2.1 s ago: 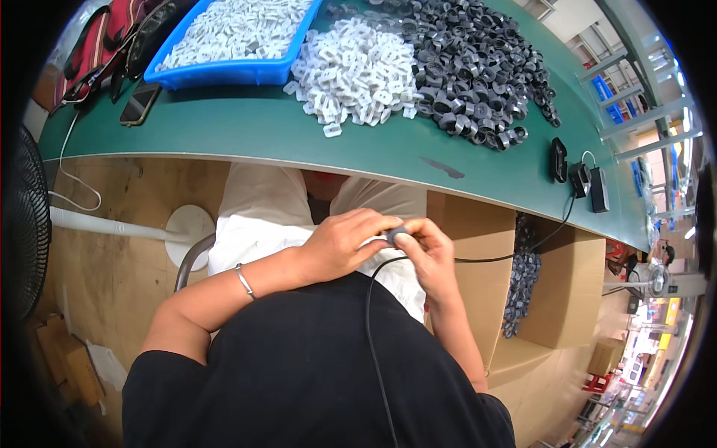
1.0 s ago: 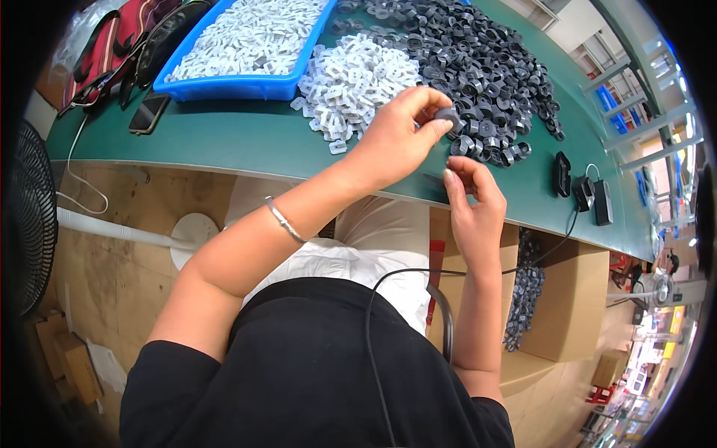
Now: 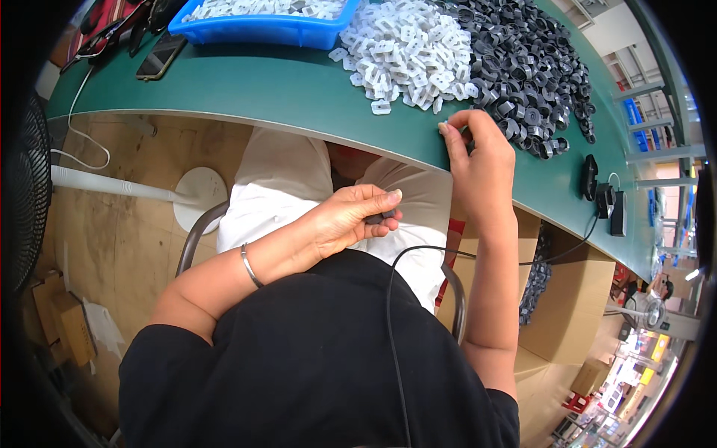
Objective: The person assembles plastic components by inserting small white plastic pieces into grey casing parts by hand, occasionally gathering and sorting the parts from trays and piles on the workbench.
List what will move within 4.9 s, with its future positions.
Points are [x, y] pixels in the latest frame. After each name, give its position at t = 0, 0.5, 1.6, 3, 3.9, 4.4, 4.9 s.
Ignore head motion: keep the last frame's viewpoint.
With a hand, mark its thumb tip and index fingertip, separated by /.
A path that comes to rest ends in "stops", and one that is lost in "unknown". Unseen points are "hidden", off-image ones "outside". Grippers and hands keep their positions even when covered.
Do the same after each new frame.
grey plastic casing: [388, 214] [393, 204] [388, 214] hidden [495, 246] hidden hidden
grey plastic casing: [373, 220] hidden hidden [368, 215] [369, 216] [376, 214] [410, 190]
small white plastic insert: [443, 125] [398, 206] [387, 215] hidden hidden hidden hidden
left hand: [393, 190]/[394, 205] [387, 190]/[397, 198] [384, 203]/[390, 204] [394, 223]/[390, 215] [391, 223]/[396, 212] [389, 223]/[388, 212] [403, 203]/[410, 177]
right hand: [449, 130]/[457, 128] [408, 210]/[406, 197] [393, 212]/[393, 208] [395, 230]/[397, 218] [501, 250]/[506, 239] [494, 145]/[493, 135] [438, 137]/[445, 136]

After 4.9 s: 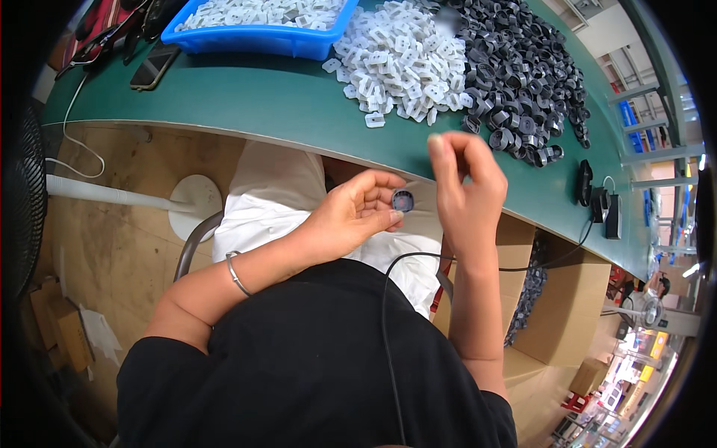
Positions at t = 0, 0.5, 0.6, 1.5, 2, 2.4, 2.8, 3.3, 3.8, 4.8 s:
grey plastic casing: [402, 200] [431, 220] [423, 223] [389, 223] [389, 220] [386, 224] [380, 223] [380, 223] [385, 228] [455, 256]
small white plastic insert: [431, 116] [431, 116] [431, 113] [398, 224] [394, 223] [386, 227] [378, 225] [379, 225] hidden hidden
left hand: [396, 214]/[402, 188] [424, 225]/[438, 203] [419, 228]/[432, 208] [391, 233]/[397, 210] [388, 233]/[398, 210] [383, 234]/[394, 216] [380, 236]/[388, 216] [378, 232]/[380, 207] [380, 228]/[379, 209] [417, 252]/[446, 228]
right hand: [430, 148]/[436, 147] [442, 131]/[448, 127] [435, 124]/[442, 121] [404, 227]/[406, 216] [402, 225]/[401, 224] [396, 223]/[398, 222] [385, 222]/[382, 218] [390, 220]/[381, 217] [386, 232]/[386, 224] [469, 260]/[474, 247]

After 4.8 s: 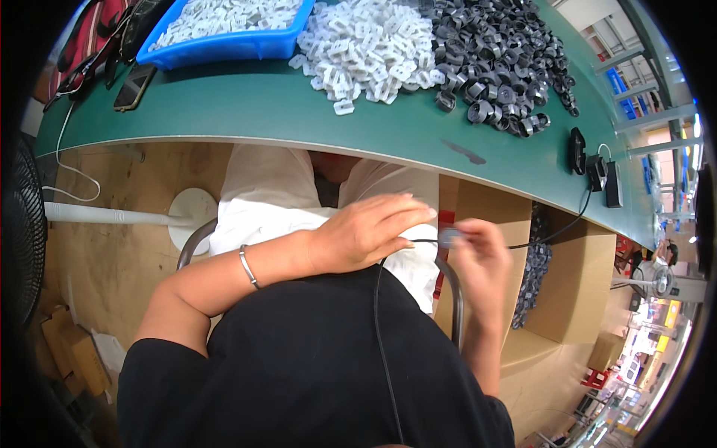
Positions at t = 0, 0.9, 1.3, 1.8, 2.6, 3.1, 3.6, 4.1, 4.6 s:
grey plastic casing: [445, 101] [400, 173] [380, 206] [363, 207] [368, 217] [369, 215] [369, 216] [366, 213] [363, 226]
small white plastic insert: hidden hidden [430, 79] [387, 200] [378, 217] [373, 218] [373, 217] [366, 214] [362, 226]
left hand: [407, 236]/[432, 207] [439, 154]/[441, 146] [388, 216]/[392, 197] [373, 223]/[376, 197] [370, 228]/[378, 206] [363, 226]/[376, 206] [366, 226]/[376, 207] [363, 223]/[371, 206] [362, 236]/[373, 219]
right hand: [465, 240]/[468, 227] [473, 139]/[472, 128] [431, 86]/[434, 75] [395, 199]/[394, 188] [388, 219]/[383, 211] [382, 218]/[379, 210] [381, 218]/[380, 209] [374, 212]/[377, 207] [368, 222]/[367, 226]

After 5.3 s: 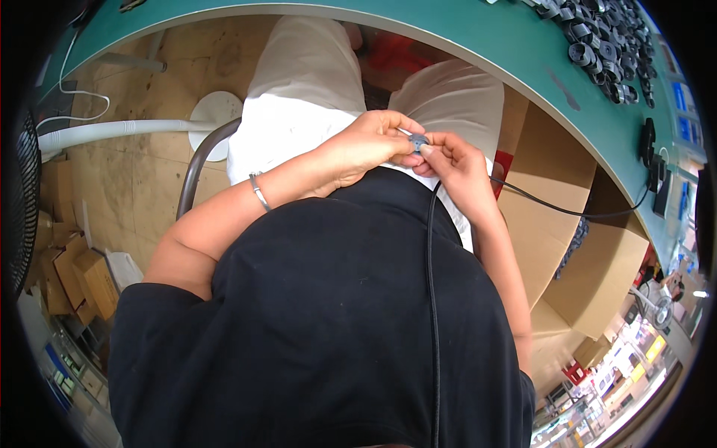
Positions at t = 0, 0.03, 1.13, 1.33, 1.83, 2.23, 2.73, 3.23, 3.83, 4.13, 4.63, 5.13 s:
grey plastic casing: [418, 142] [417, 142] [439, 146] [443, 147] hidden hidden hidden hidden hidden hidden hidden hidden
pair of grey plastic casings: hidden hidden hidden hidden hidden hidden [550, 74] [471, 108] [420, 128] [421, 139] [415, 137] [416, 135]
small white plastic insert: [418, 143] [418, 143] [441, 147] [445, 147] hidden hidden hidden hidden hidden hidden hidden hidden
small white plastic insert: hidden hidden hidden hidden hidden hidden hidden hidden [457, 143] [450, 141] [443, 141] [435, 140]
left hand: [414, 144]/[420, 133] [413, 142]/[419, 134] [431, 158]/[448, 129] [435, 162]/[454, 133] [577, 89]/[593, 68] [568, 64]/[571, 45] [541, 61]/[540, 58] [479, 105]/[488, 105] [442, 136]/[440, 139] [437, 153]/[437, 142] [437, 157]/[435, 129] [431, 150]/[436, 126]
right hand: [425, 150]/[421, 147] [428, 148]/[422, 145] [457, 143]/[457, 129] [454, 152]/[460, 137] [613, 252]/[622, 247] [607, 161]/[611, 152] [557, 18]/[562, 6] outside [457, 148]/[465, 133] [449, 144]/[452, 127] [453, 145]/[453, 133] [446, 145]/[446, 135]

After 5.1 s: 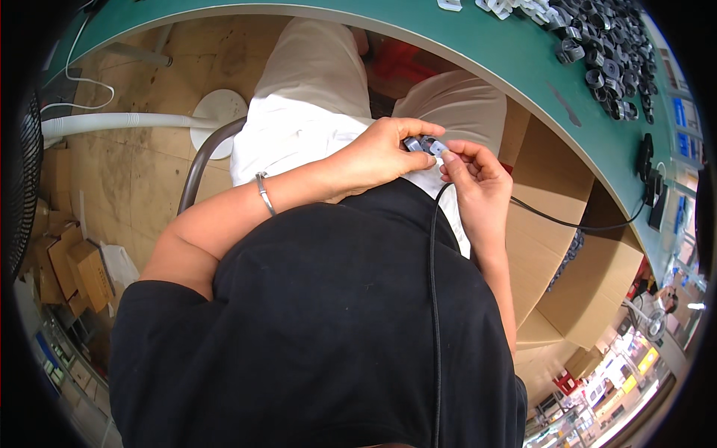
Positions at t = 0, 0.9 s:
right hand: [448, 154]/[449, 144] [435, 156]/[431, 148]

